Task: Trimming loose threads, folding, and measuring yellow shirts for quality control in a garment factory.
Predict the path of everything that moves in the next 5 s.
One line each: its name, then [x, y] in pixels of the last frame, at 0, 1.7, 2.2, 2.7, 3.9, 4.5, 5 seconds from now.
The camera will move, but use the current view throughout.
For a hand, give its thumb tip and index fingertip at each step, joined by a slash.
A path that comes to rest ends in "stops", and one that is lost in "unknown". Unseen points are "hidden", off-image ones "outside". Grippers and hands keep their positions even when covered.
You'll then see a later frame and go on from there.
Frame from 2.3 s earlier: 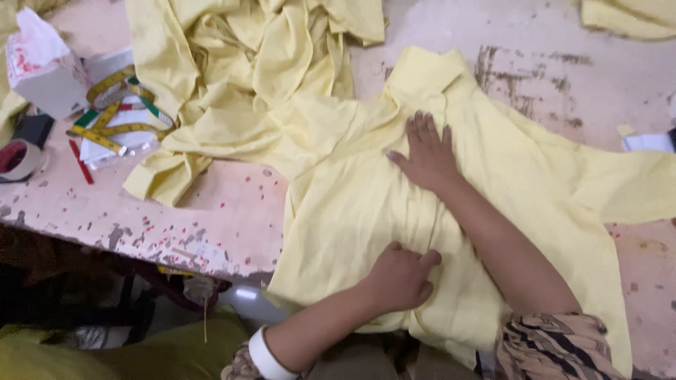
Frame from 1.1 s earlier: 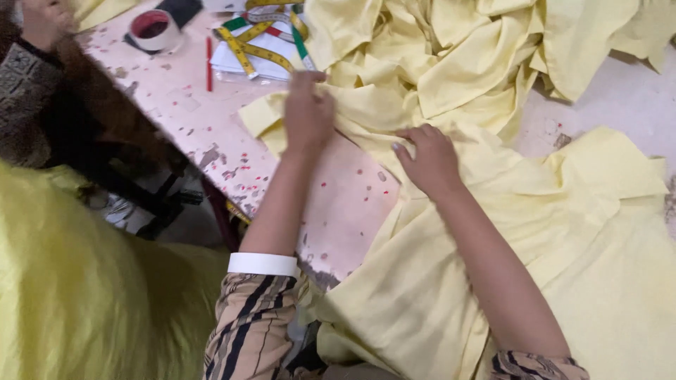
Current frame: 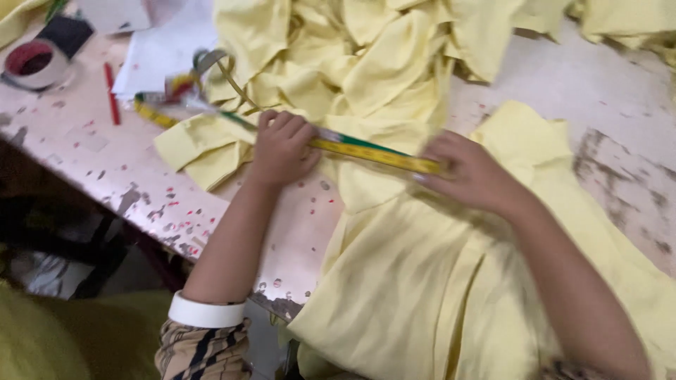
yellow long-sleeved shirt: [481, 253] [481, 253] [481, 253] [481, 253] [481, 253] [472, 277] [484, 279]
multicolored measuring tape: [317, 140] [506, 253] [571, 291] [614, 373] outside outside outside
left hand: [317, 148]/[313, 138] [305, 140]/[320, 125] [375, 155]/[386, 161] [412, 254]/[413, 264] outside/[410, 378] [428, 373]/[408, 363] outside

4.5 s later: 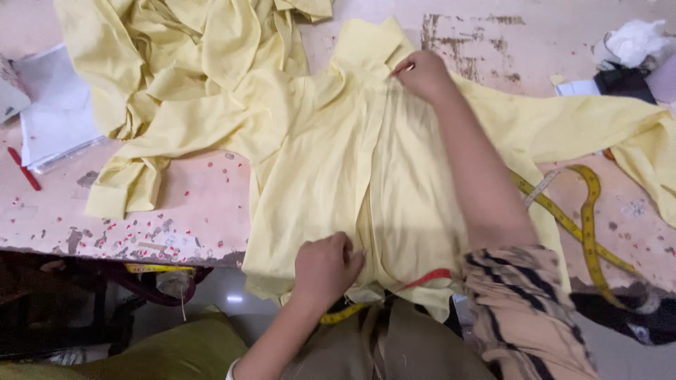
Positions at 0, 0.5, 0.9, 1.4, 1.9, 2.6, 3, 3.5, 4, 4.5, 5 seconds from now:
yellow long-sleeved shirt: [375, 169] [380, 164] [385, 157] [391, 165] [381, 158] [376, 156] [377, 157] [375, 161] [376, 167] [377, 164] [383, 166]
multicolored measuring tape: [549, 206] [527, 196] [564, 208] [583, 234] [558, 229] [541, 208] [540, 209] [538, 210] [541, 213] [536, 213] [556, 212]
left hand: [362, 252]/[344, 252] [378, 260]/[379, 250] [385, 202]/[383, 193] [392, 173]/[384, 139] [388, 236]/[361, 228] [362, 234]/[362, 219] [367, 239]/[373, 218] [371, 238]/[370, 219] [378, 143]/[383, 113] [379, 148]/[379, 116] [384, 148]/[383, 118]
right hand: [412, 80]/[397, 74] [377, 91]/[392, 86] [421, 86]/[422, 91] [452, 133]/[440, 120] [388, 76]/[394, 75] [393, 75]/[384, 71] [391, 74]/[381, 71] [384, 75]/[381, 70] [382, 75]/[380, 71] [381, 72]/[380, 69] [406, 144]/[410, 125]

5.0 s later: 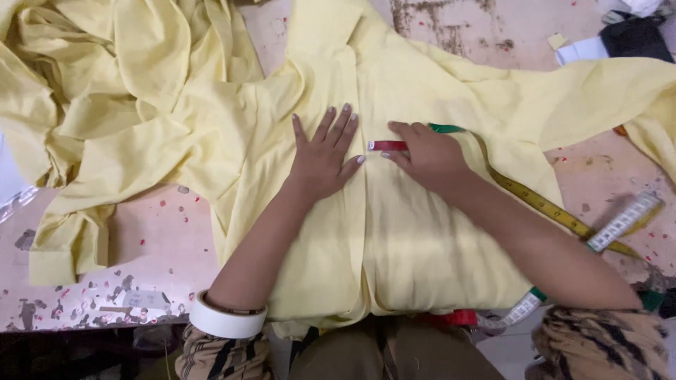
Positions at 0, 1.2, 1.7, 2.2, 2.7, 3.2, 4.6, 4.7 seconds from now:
yellow long-sleeved shirt: [364, 164] [364, 164] [364, 164] [364, 164] [364, 169] [363, 176] stops
multicolored measuring tape: [570, 224] [562, 241] [570, 261] [553, 235] [548, 233] [547, 234] [521, 233] [530, 235]
left hand: [363, 159]/[357, 121] [366, 165]/[356, 124] [365, 169]/[352, 124] [360, 196]/[335, 127] [205, 209]/[196, 206] [200, 233]/[193, 228] [380, 209]/[368, 169] [380, 208]/[368, 168]
right hand: [387, 153]/[390, 127] [360, 217]/[375, 215] [366, 182]/[359, 174] [358, 164]/[356, 153] [353, 178]/[354, 164] [352, 178]/[352, 163] [549, 133]/[580, 121] [570, 131]/[584, 137]

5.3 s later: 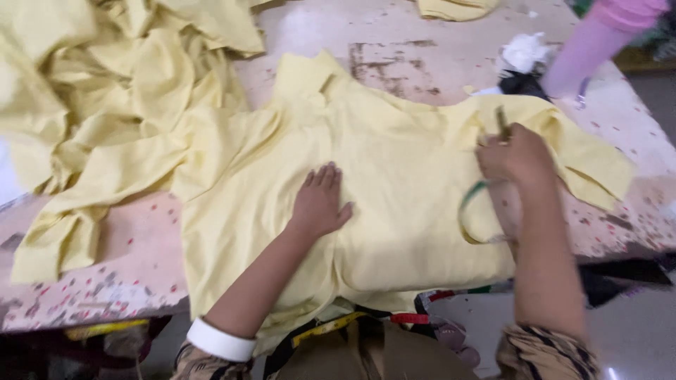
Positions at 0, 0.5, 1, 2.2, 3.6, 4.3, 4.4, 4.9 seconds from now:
multicolored measuring tape: [470, 227] [432, 253] [323, 250] [388, 173] [386, 177] [368, 215] [431, 207] [417, 205]
left hand: [349, 204]/[337, 171] [236, 187]/[237, 172] [182, 211]/[178, 204] [185, 206]/[178, 206] [186, 205]/[180, 206] [251, 215]/[250, 203] [312, 220]/[314, 207] [237, 120]/[244, 100]
right hand: [475, 147]/[494, 141] [345, 152]/[345, 160] [204, 206]/[204, 199] [507, 154]/[500, 139] [501, 162]/[511, 157] [411, 188]/[413, 154] [345, 229]/[345, 174] [414, 90]/[410, 93]

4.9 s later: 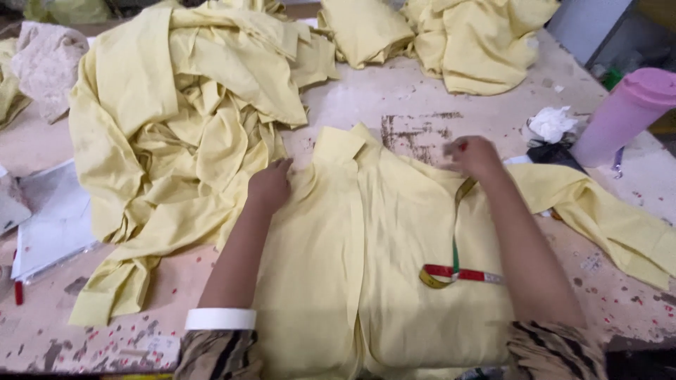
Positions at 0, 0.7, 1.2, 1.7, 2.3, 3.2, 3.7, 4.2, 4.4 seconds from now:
yellow long-sleeved shirt: [364, 248] [364, 224] [360, 281] [359, 281] [357, 284] [370, 281] [369, 292] stops
multicolored measuring tape: [452, 269] [475, 215] [568, 307] [511, 244] [500, 255] [482, 274] [265, 265] [257, 277] [259, 287]
left hand: [283, 182]/[290, 165] [220, 162]/[206, 156] [212, 287]/[224, 272] [274, 284]/[270, 269] [252, 267]/[236, 265] [246, 285]/[227, 263] [246, 285]/[253, 271] stops
right hand: [446, 158]/[442, 160] [535, 107]/[524, 100] [543, 250]/[540, 248] [495, 255]/[509, 260] [483, 242]/[529, 204] [467, 256]/[477, 260] [274, 260]/[272, 256] [271, 284]/[267, 272] [269, 290]/[268, 278]

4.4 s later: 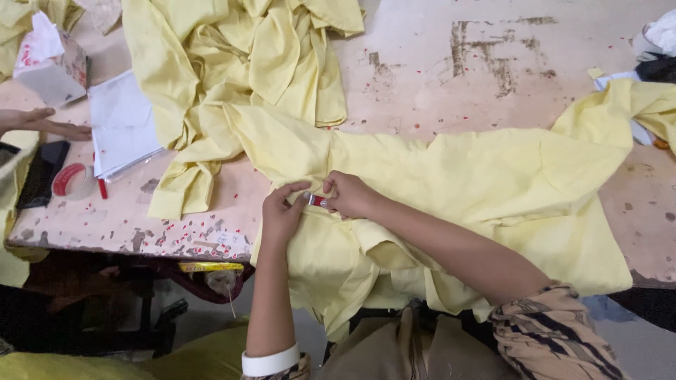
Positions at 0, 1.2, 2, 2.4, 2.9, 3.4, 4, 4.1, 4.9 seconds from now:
multicolored measuring tape: [318, 201] [460, 211] [395, 192] [430, 214] [471, 214] [468, 207] [465, 205] stops
right hand: [327, 205]/[326, 194] [572, 220]/[574, 215] [464, 194]/[468, 205] [470, 248]/[474, 236] [608, 227]/[613, 194] [587, 212]/[595, 200] [592, 209]/[601, 191] [591, 209]/[601, 192] [589, 213]/[592, 199]

